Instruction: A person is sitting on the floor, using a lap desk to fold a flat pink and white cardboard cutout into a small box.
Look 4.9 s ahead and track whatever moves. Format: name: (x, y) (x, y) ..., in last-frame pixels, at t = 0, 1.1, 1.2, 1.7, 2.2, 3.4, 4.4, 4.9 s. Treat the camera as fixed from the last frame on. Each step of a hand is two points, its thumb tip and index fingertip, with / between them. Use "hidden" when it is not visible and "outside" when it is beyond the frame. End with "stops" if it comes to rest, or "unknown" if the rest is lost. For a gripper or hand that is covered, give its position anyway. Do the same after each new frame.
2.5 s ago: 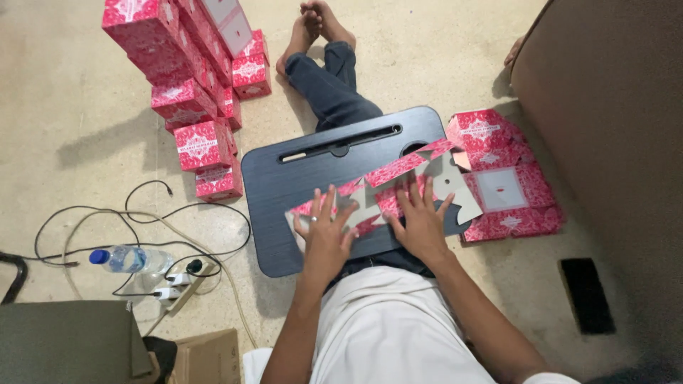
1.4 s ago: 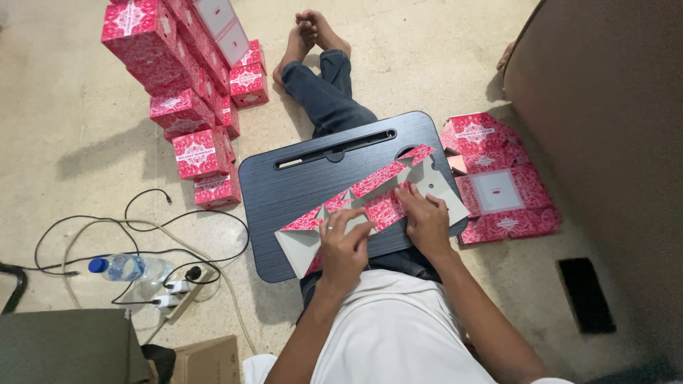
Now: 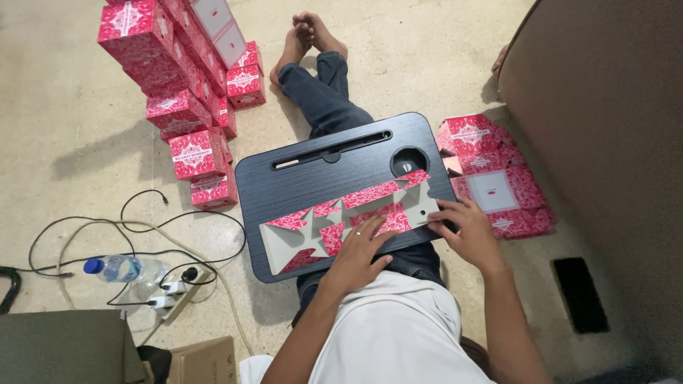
pink and white cardboard box: (354, 221) (352, 224) (345, 228) (339, 234) (344, 208) (388, 204) (378, 210) (355, 218)
left hand: (390, 258)/(397, 232) (390, 264)/(397, 242) (390, 270)/(399, 250) (290, 289)/(285, 293) (303, 280)/(302, 283) (338, 235)/(344, 251) (312, 240)/(334, 249) (335, 244)/(338, 256)
right hand: (431, 226)/(431, 219) (430, 209)/(432, 193) (421, 213)/(435, 190) (413, 213)/(425, 210) (417, 183)/(435, 155) (341, 231)/(351, 245) (353, 234)/(347, 250) (344, 246)/(347, 259)

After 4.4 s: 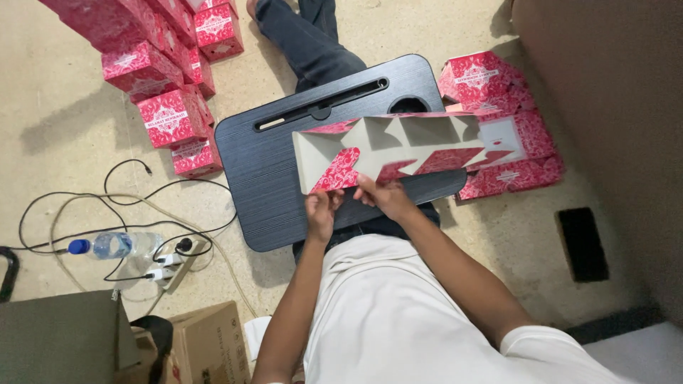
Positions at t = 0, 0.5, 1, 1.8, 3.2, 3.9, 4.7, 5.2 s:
pink and white cardboard box: (388, 151) (363, 162) (369, 156) (356, 158) (312, 167) (302, 155) (316, 139) (315, 158)
left hand: (319, 188)/(343, 196) (344, 191)/(347, 203) (346, 190)/(349, 206) (355, 187)/(357, 198) (335, 180)/(336, 196) (315, 174)/(329, 186) (326, 176)/(299, 157) (335, 172)/(333, 171)
right hand: (363, 179)/(357, 196) (353, 192)/(358, 206) (355, 180)/(354, 213) (356, 192)/(361, 208) (371, 169)/(373, 194) (383, 155)/(371, 168) (396, 149)/(404, 141) (397, 152)/(400, 151)

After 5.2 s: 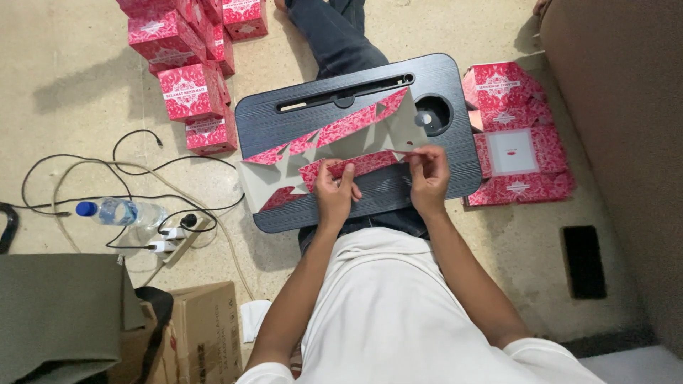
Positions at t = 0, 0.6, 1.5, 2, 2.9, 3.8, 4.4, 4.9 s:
pink and white cardboard box: (331, 149) (324, 155) (323, 147) (330, 142) (319, 139) (318, 117) (312, 116) (295, 158)
left hand: (350, 166)/(347, 165) (352, 168)/(349, 169) (361, 175)/(355, 177) (348, 173)/(337, 160) (340, 173)/(332, 153) (322, 175)/(322, 154) (357, 191)/(360, 173) (330, 192)/(332, 178)
right hand: (415, 152)/(418, 151) (400, 162)/(399, 153) (374, 177)/(378, 149) (396, 164)/(395, 168) (371, 181)/(370, 183) (391, 178)/(395, 146) (389, 151)/(398, 115) (366, 184)/(362, 179)

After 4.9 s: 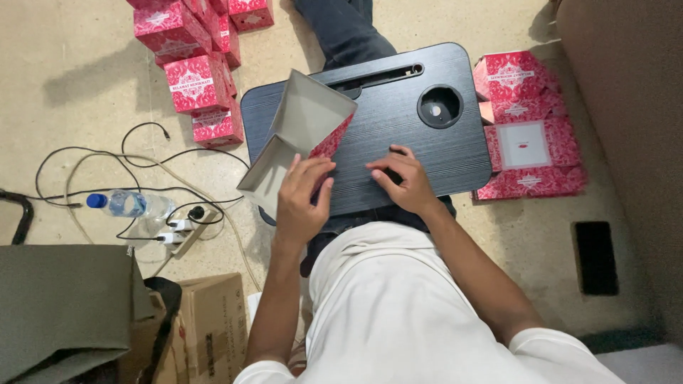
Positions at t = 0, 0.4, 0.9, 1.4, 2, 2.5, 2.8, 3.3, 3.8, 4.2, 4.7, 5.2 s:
pink and white cardboard box: (298, 144) (301, 150) (330, 154) (343, 151) (355, 158) (333, 184) (338, 173) (339, 189) (356, 167) (361, 166) (363, 166) (353, 154)
left hand: (334, 179)/(336, 165) (316, 220)/(306, 192) (307, 206)/(307, 203) (321, 206)/(324, 198) (328, 211)/(329, 207) (341, 216)/(339, 212) (335, 221)/(342, 189) (338, 220)/(327, 170) (334, 183)/(325, 166) (342, 189)/(336, 176) (361, 197)/(360, 179) (387, 217)/(387, 191)
right hand: (371, 172)/(367, 167) (329, 197)/(316, 176) (344, 188)/(346, 186) (353, 182)/(351, 168) (359, 189)/(363, 180) (346, 200)/(347, 187) (357, 188)/(365, 180) (359, 191)/(365, 189) (380, 176)/(389, 184) (381, 176)/(391, 186) (378, 188)/(389, 197) (386, 157)/(382, 143)

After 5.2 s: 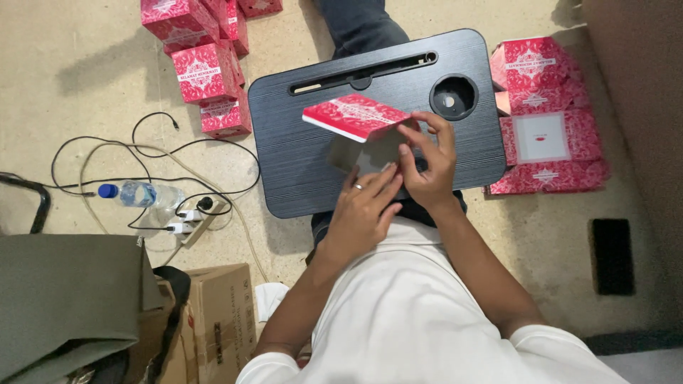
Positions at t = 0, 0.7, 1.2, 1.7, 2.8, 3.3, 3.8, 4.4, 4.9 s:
pink and white cardboard box: (368, 139) (365, 157) (368, 167) (370, 163) (369, 160) (369, 152) stops
left hand: (402, 205)/(403, 178) (349, 178)/(307, 142) (333, 170)/(326, 140) (335, 175)/(329, 143) (336, 174)/(332, 143) (336, 173)/(337, 145) (344, 183)/(339, 163) (341, 184)/(342, 173) (345, 190)/(344, 177)
right hand: (402, 142)/(399, 128) (386, 137)/(403, 137) (397, 146)/(406, 124) (401, 151)/(408, 123) (400, 155)/(408, 128) (400, 163)/(402, 139) (392, 182)/(392, 161) (396, 183)/(394, 168) (395, 185)/(392, 169)

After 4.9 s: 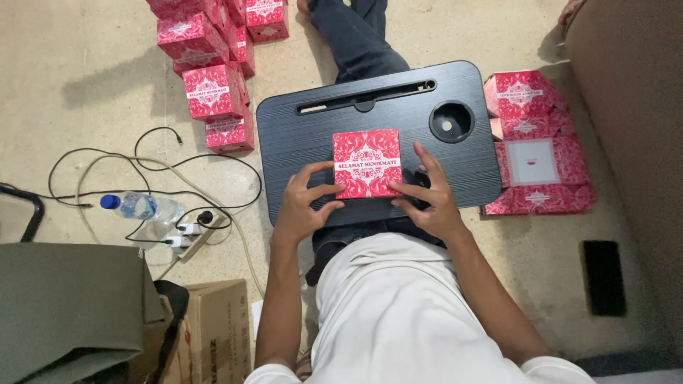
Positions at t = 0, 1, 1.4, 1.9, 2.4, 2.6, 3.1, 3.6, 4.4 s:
pink and white cardboard box: (367, 164) (364, 146) (319, 136) (223, 152) (222, 173) (234, 179) (220, 185) (225, 185) (233, 159)
left hand: (345, 203)/(344, 191) (334, 184)/(322, 146) (360, 193)/(267, 144) (268, 174)/(209, 171) (238, 178)/(230, 174) (257, 174)/(238, 179) (252, 198)/(201, 203) (253, 192)/(206, 200) (264, 170)/(223, 175)
right hand: (392, 200)/(390, 184) (388, 207)/(386, 181) (356, 214)/(345, 184) (336, 208)/(321, 179) (373, 174)/(366, 154) (379, 178)/(372, 159) (375, 175)/(366, 157) (374, 173)/(365, 162) (375, 171)/(367, 163)

